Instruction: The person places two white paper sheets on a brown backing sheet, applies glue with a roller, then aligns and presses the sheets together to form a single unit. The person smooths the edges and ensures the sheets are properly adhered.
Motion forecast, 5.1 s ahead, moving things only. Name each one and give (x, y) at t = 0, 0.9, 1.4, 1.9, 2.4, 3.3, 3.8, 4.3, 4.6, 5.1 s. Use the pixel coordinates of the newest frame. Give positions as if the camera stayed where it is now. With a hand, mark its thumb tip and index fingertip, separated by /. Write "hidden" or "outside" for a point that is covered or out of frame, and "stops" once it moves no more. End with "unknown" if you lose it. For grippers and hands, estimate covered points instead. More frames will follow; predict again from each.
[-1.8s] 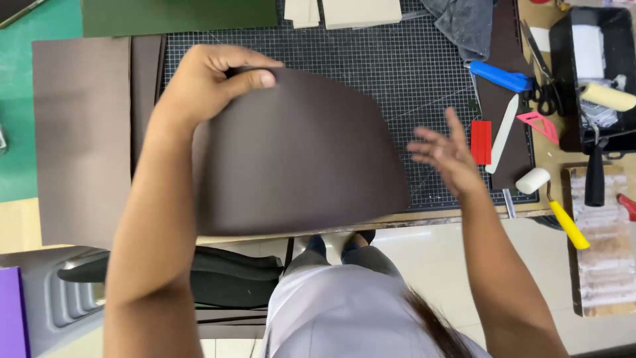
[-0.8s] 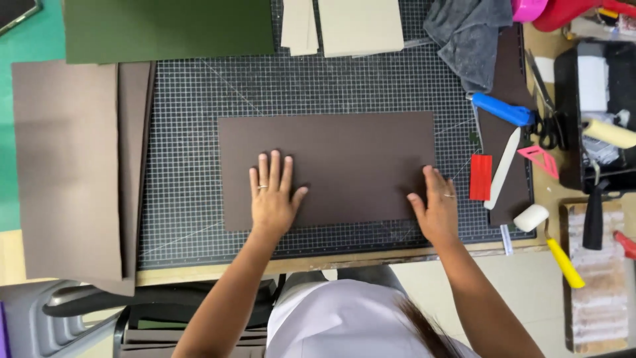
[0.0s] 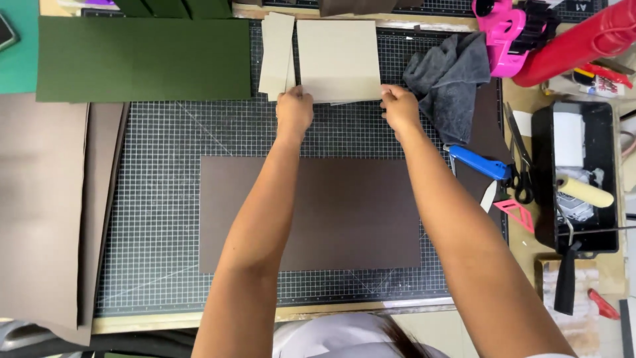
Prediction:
square white sheet: (338, 60) (320, 191) (252, 213) (252, 213) (252, 213) (252, 210) (260, 209) (262, 208) (261, 210) (262, 215)
square white sheet: hidden (329, 202) (375, 218) (374, 219) (375, 216) (368, 217) (366, 216) (366, 214) (367, 212) (367, 218)
narrow white strip: (277, 55) (277, 55) (277, 55) (279, 54) (284, 127) (314, 215) stops
left hand: (309, 99)/(303, 91) (281, 225)/(273, 220) (213, 245)/(188, 235) (276, 87)/(260, 74) (280, 166)/(274, 166) (238, 235)/(213, 215) (250, 237)/(225, 215) (250, 235)/(228, 217) (247, 238)/(230, 220) (245, 245)/(229, 228)
right hand: (385, 93)/(381, 88) (365, 229)/(372, 217) (402, 247)/(412, 240) (401, 248)/(410, 240) (403, 247)/(412, 237) (398, 249)/(410, 230) (396, 247)/(408, 228) (397, 242)/(410, 227) (394, 242)/(408, 227) (401, 245)/(414, 232)

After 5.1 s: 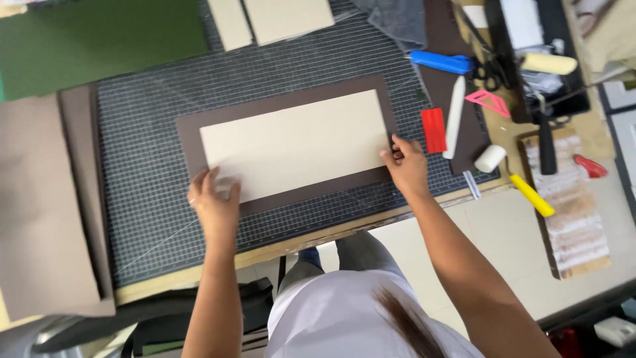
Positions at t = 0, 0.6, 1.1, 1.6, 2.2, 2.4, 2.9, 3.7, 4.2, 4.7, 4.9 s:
glue roller with black handle: (543, 101) (548, 102) (563, 59) (587, 94) (594, 67) (585, 58) (592, 88) (599, 53) (422, 123) (414, 119) (406, 120)
left hand: (237, 186)/(218, 172) (513, 160)/(525, 145) (535, 128)/(538, 128) (540, 124)/(542, 128) (538, 125)/(541, 129) (534, 127)/(538, 130) (536, 134)/(539, 131) (525, 143)/(543, 127) (331, 181)/(313, 175) stops
right hand: (384, 153)/(394, 139) (543, 143)/(555, 122) (573, 97)/(573, 75) (622, 121)/(603, 107) (632, 86)/(617, 82) (618, 71)/(603, 63) (634, 95)/(623, 96) outside (483, 116)/(463, 109) (477, 107)/(453, 102) (469, 104)/(443, 103)

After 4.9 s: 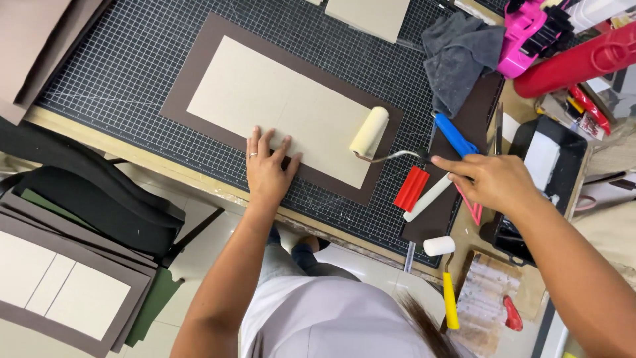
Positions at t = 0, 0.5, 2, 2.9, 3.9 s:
glue roller with black handle: (397, 154) (404, 158) (259, 85) (235, 74) (309, 107)
right hand: (455, 175)/(435, 159) (463, 181)/(445, 163) (313, 97)/(296, 85) (283, 88)/(270, 76) (359, 125)/(343, 112)

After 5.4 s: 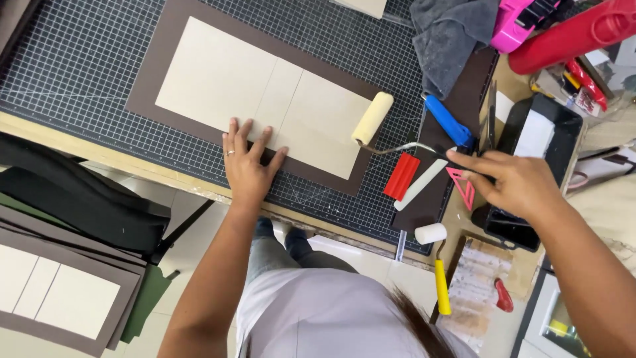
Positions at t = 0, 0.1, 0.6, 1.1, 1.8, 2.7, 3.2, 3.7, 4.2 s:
glue roller with black handle: (405, 146) (399, 160) (370, 174) (386, 181) (301, 141) (199, 101) (202, 107) (216, 109) (211, 114)
left hand: (286, 148)/(269, 130) (286, 148)/(270, 130) (286, 151)/(270, 130) (285, 148)/(269, 131) (161, 100)/(166, 80) (121, 103)/(104, 63) (238, 54)/(251, 19) (424, 179)/(424, 185) (436, 186)/(427, 184)
right hand: (473, 173)/(452, 153) (475, 188)/(448, 167) (422, 200)/(403, 187) (448, 205)/(424, 190) (360, 158)/(337, 141) (260, 119)/(238, 102) (267, 133)/(249, 115) (267, 142)/(243, 121) (263, 144)/(241, 124)

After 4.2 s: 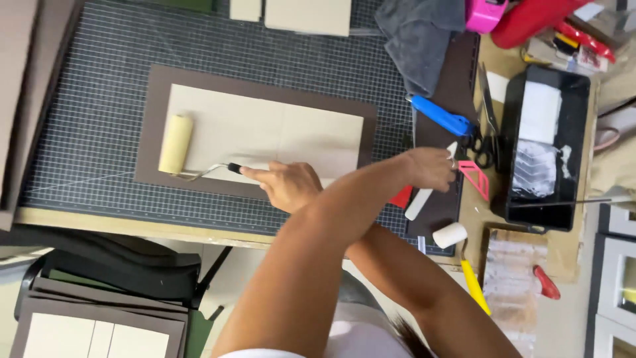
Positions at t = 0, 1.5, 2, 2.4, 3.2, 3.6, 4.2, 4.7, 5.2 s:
glue roller with black handle: (211, 169) (206, 169) (206, 170) (194, 165) (207, 169) (221, 174) (249, 178) (275, 180) (354, 197)
white bone folder: (431, 183) (16, 171) (64, 106) (79, 72) (97, 67) (95, 74) (111, 82) (133, 104) (135, 98)
left hand: (447, 182)/(437, 182) (55, 158)/(47, 162) (109, 97)/(102, 107) (131, 84)/(118, 82) (138, 78)/(107, 37) (135, 79)/(123, 56) (141, 85)/(127, 87) (141, 79)/(135, 93) (138, 80)/(135, 85)
right hand: (264, 184)/(240, 170) (264, 182)/(240, 165) (265, 183)/(240, 167) (254, 178)/(226, 163) (267, 181)/(238, 167) (282, 186)/(255, 170) (310, 190)/(283, 174) (336, 192)/(309, 178) (416, 210)/(387, 194)

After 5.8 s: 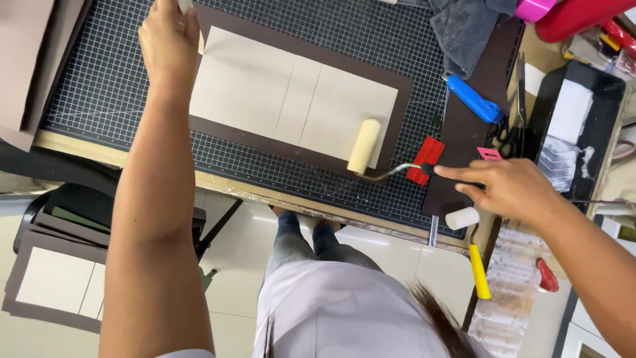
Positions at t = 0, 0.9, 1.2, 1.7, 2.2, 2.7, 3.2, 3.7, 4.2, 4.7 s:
square white sheet: (349, 117) (349, 117) (349, 117) (350, 111) (349, 116) (346, 113) (345, 109) (343, 109) (335, 120) (323, 117)
narrow white strip: (297, 100) (297, 100) (297, 100) (297, 100) (297, 100) (297, 100) (297, 100) (297, 100) (285, 97) (273, 93)
glue roller with black handle: (400, 167) (404, 175) (400, 177) (394, 188) (353, 151) (359, 122) (360, 120) (358, 127) (346, 153) (312, 179)
white bone folder: (193, 22) (415, 46) (420, 74) (420, 63) (384, 43) (383, 40) (373, 24) (354, 14) (343, 11) (314, 5)
left hand: (186, 11)/(181, 12) (413, 57)/(422, 22) (414, 80)/(422, 61) (416, 70)/(421, 53) (382, 48)/(384, 30) (379, 44)/(385, 24) (371, 29)/(378, 8) (353, 18)/outside (340, 16)/(347, 5) (313, 12)/(317, 3)
right hand: (462, 186)/(437, 170) (464, 201)/(441, 184) (463, 209)/(437, 189) (414, 256)/(421, 225) (349, 206)/(360, 185) (353, 178)/(368, 156) (356, 176)/(370, 153) (356, 184)/(370, 160) (343, 213)/(357, 188) (317, 248)/(327, 219)

